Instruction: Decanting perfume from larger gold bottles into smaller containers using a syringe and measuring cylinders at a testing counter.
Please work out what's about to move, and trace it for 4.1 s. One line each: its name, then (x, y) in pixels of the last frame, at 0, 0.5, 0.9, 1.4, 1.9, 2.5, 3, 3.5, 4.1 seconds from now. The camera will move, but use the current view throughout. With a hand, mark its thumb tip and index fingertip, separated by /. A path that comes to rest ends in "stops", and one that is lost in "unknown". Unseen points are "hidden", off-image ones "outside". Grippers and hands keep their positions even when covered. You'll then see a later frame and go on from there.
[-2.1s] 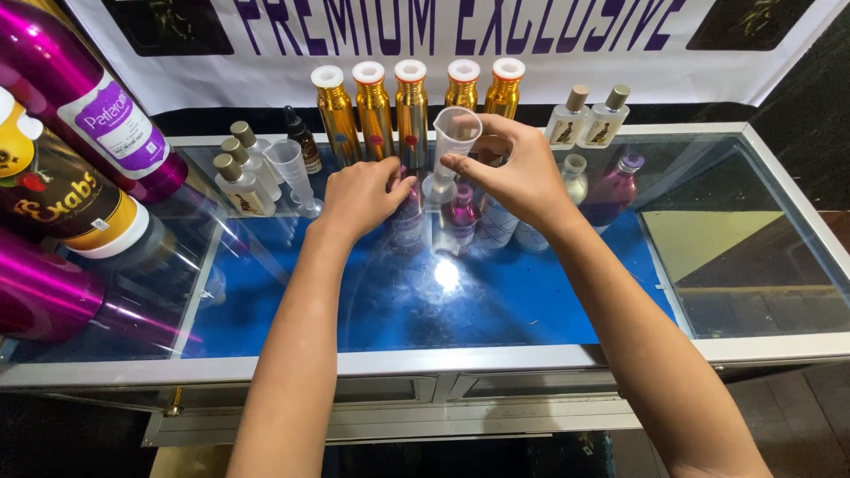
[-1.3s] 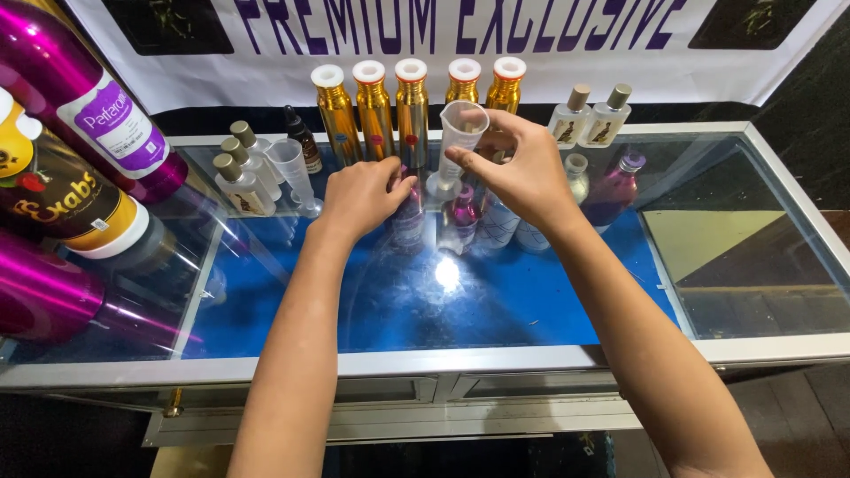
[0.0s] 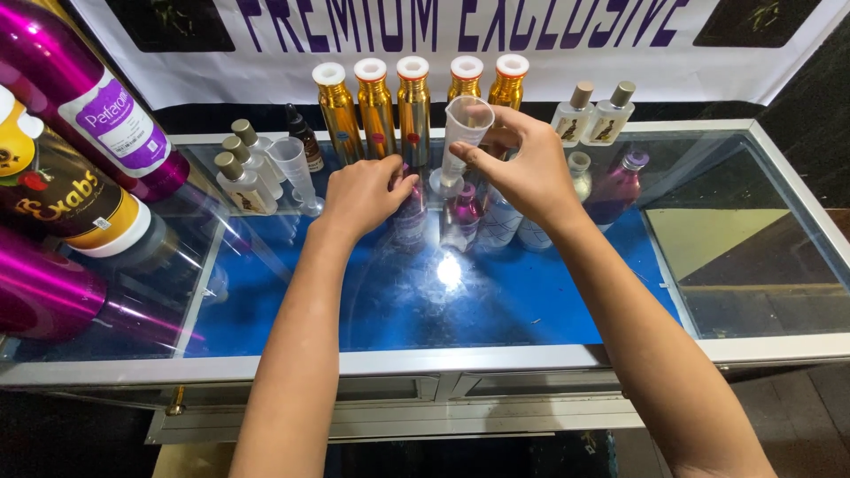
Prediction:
clear plastic measuring cylinder: (460, 142) (460, 143) (458, 142) (452, 151) (452, 154) (394, 177) (271, 201) stops
gold bottle with white top: (503, 94) (503, 94) (503, 94) (503, 94) (503, 94) (503, 94) (503, 94) (503, 94) (489, 141)
left hand: (415, 179)/(393, 191) (415, 180)/(392, 191) (414, 178)/(394, 191) (414, 177)/(395, 191) (411, 163)/(391, 180) (518, 237)/(496, 240) (510, 228)/(486, 233) (487, 198)/(455, 217) (435, 162)/(412, 193)
right hand: (450, 144)/(463, 106) (449, 144)/(462, 104) (449, 145)/(460, 102) (442, 157)/(456, 119) (465, 196)/(468, 191) (450, 220)/(450, 199) (433, 201)/(426, 185) (458, 163)/(442, 148) (495, 118)/(501, 105)

